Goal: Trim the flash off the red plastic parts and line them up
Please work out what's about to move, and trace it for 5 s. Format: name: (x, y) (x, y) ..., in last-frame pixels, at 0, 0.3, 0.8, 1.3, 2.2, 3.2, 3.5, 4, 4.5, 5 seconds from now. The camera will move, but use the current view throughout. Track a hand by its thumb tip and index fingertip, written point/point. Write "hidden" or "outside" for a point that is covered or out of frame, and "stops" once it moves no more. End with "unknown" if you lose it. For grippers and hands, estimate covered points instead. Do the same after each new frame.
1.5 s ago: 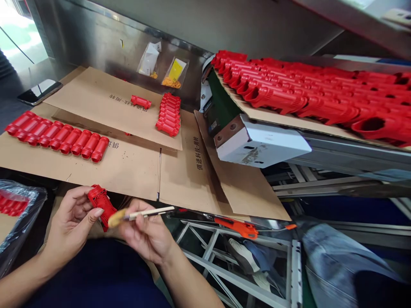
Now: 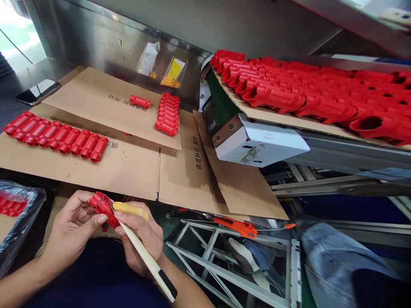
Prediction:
cream-handled trimming knife: (146, 258) (146, 258) (176, 217) (154, 240) (153, 260) (156, 251) (150, 259) (155, 253) (165, 255) (151, 262)
red plastic tube part: (105, 210) (105, 210) (105, 220) (95, 206) (91, 209) (96, 209) (93, 212) (94, 212) (95, 210) (93, 218)
left hand: (110, 211)/(103, 206) (109, 210)/(103, 207) (104, 205)/(106, 192) (107, 210)/(103, 198) (102, 210)/(98, 198) (108, 210)/(97, 199) (109, 213)/(97, 203) (109, 214)/(98, 202) (110, 213)/(98, 202) (112, 220)/(97, 209)
right hand: (120, 228)/(114, 216) (120, 227)/(114, 215) (145, 202)/(138, 200) (122, 220)/(120, 215) (123, 230)/(118, 222) (129, 228)/(126, 217) (124, 227)/(120, 214) (124, 227)/(120, 219) (125, 256)/(120, 247) (125, 229)/(120, 217)

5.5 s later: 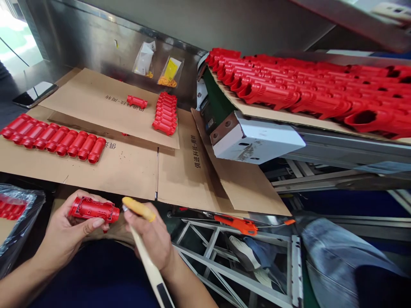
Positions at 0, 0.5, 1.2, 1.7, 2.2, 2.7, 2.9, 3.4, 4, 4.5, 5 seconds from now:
cream-handled trimming knife: (149, 265) (169, 242) (153, 258) (152, 263) (167, 234) (161, 239) (153, 241) (178, 227) (196, 226) (194, 206) (171, 223)
red plastic tube part: (94, 210) (96, 210) (99, 205) (102, 206) (100, 206) (103, 209) (108, 217) (121, 241) (107, 152) stops
red plastic tube part: (136, 103) (136, 103) (136, 103) (136, 103) (136, 103) (136, 103) (136, 103) (136, 103) (140, 98) (145, 173) (120, 205)
left hand: (107, 214)/(98, 204) (106, 212)/(100, 200) (100, 203)/(103, 185) (100, 203)/(106, 186) (99, 200)/(111, 187) (102, 205)/(106, 186) (106, 213)/(106, 195) (122, 221)/(122, 197) (140, 110)/(136, 105) (134, 175)/(138, 172) (107, 194)/(105, 207)
right hand: (133, 222)/(127, 211) (142, 215)/(139, 208) (116, 239)/(108, 233) (113, 236)/(108, 234) (141, 208)/(137, 202) (130, 222)/(125, 212) (125, 222)/(119, 210) (150, 203)/(147, 196) (169, 205)/(163, 202) (164, 192)/(160, 190) (139, 209)/(136, 217)

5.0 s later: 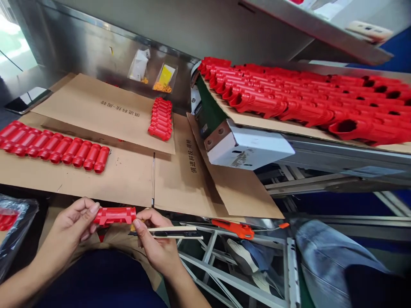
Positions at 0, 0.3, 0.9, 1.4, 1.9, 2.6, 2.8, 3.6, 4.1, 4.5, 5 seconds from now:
cream-handled trimming knife: (168, 232) (169, 233) (160, 248) (158, 276) (156, 274) (160, 272) (159, 277) (157, 274) (143, 281) (158, 267) (151, 269)
red plastic tube part: (114, 216) (112, 215) (106, 217) (103, 208) (106, 210) (110, 212) (110, 213) (104, 209) (101, 206) stops
left hand: (102, 204)/(100, 217) (100, 203)/(100, 215) (102, 199)/(99, 201) (101, 200)/(100, 189) (104, 201)/(104, 190) (105, 203)/(106, 191) (106, 202)/(106, 191) (101, 202)/(96, 188) (101, 200)/(93, 188) stops
right hand: (135, 219)/(133, 227) (136, 217)/(134, 227) (122, 227)/(123, 232) (127, 242)/(121, 230) (119, 247)/(111, 239) (121, 249)/(116, 241) (120, 249)/(113, 240) (120, 245)/(114, 237) (114, 246)/(110, 237) (121, 242)/(117, 232) (115, 243)/(112, 230)

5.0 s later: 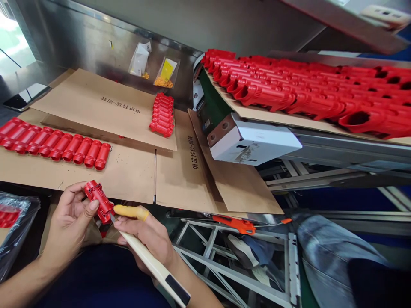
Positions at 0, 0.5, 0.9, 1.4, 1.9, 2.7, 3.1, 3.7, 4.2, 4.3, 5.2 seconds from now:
cream-handled trimming knife: (153, 264) (158, 259) (145, 257) (145, 259) (155, 258) (160, 254) (155, 261) (154, 261) (157, 252) (156, 261) (154, 223)
red plastic tube part: (100, 202) (98, 202) (101, 211) (103, 212) (107, 216) (93, 210) (94, 213) (91, 213) (92, 212) (95, 210) (102, 216)
left hand: (99, 198)/(90, 185) (98, 197)/(89, 187) (106, 214)/(98, 208) (111, 214)/(104, 210) (110, 215)/(104, 208) (104, 210)/(98, 200) (106, 212)/(103, 204) (99, 214)/(98, 205) (100, 213)/(96, 201) (100, 210)/(92, 194) (101, 209)/(98, 189)
right hand: (117, 239)/(113, 225) (118, 286)/(109, 270) (116, 226)/(110, 216) (119, 227)/(111, 219) (123, 232)/(118, 220) (126, 226)/(122, 215) (118, 235)/(114, 225) (119, 235)/(114, 225) (121, 235)/(119, 226) (120, 235)/(116, 228) (129, 204)/(127, 198)

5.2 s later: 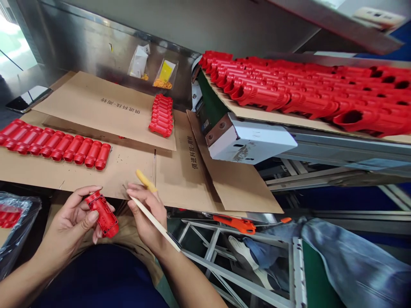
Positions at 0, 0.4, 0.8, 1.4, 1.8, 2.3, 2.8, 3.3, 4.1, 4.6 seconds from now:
cream-handled trimming knife: (154, 222) (150, 248) (152, 255) (154, 254) (161, 248) (161, 236) (165, 229) (151, 236) (174, 237) (149, 220)
red plastic tube part: (103, 214) (109, 220) (108, 224) (107, 224) (102, 217) (107, 230) (106, 226) (108, 224) (104, 223) (110, 220)
left hand: (102, 207)/(99, 188) (111, 215)/(105, 199) (110, 220)/(104, 206) (110, 221)/(104, 205) (107, 217)/(98, 200) (110, 220)/(108, 203) (108, 218)/(105, 202) (111, 226)/(113, 207) (102, 207)/(105, 192) (113, 222)/(113, 203)
right hand: (129, 203)/(127, 196) (121, 223)/(117, 212) (121, 228)/(115, 216) (122, 226)/(116, 216) (127, 225)/(121, 219) (125, 220)/(120, 215) (129, 220)/(123, 221) (119, 216)/(114, 216) (127, 254)/(137, 260) (119, 211)/(116, 219)

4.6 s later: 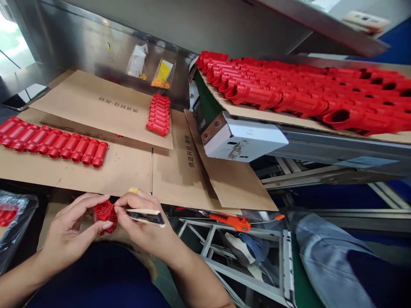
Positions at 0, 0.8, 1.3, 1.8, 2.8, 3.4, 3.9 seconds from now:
cream-handled trimming knife: (144, 216) (168, 208) (164, 215) (180, 215) (152, 227) (153, 232) (149, 229)
red plastic tube part: (105, 216) (105, 211) hidden hidden (108, 154) stops
red plastic tube part: (157, 129) (157, 129) (157, 129) (159, 128) (104, 212) (104, 216) (100, 212)
left hand: (109, 219)/(109, 200) (103, 196)/(108, 186) (118, 151)/(116, 149) (158, 124)/(158, 125) (93, 198)/(88, 216) (89, 210)/(93, 211) (96, 216)/(89, 204)
right hand: (115, 207)/(111, 215) (140, 206)/(144, 209) (136, 209)/(137, 216) (152, 202)/(151, 214) (124, 216)/(124, 223) (124, 217)/(122, 224) (119, 218)/(119, 224)

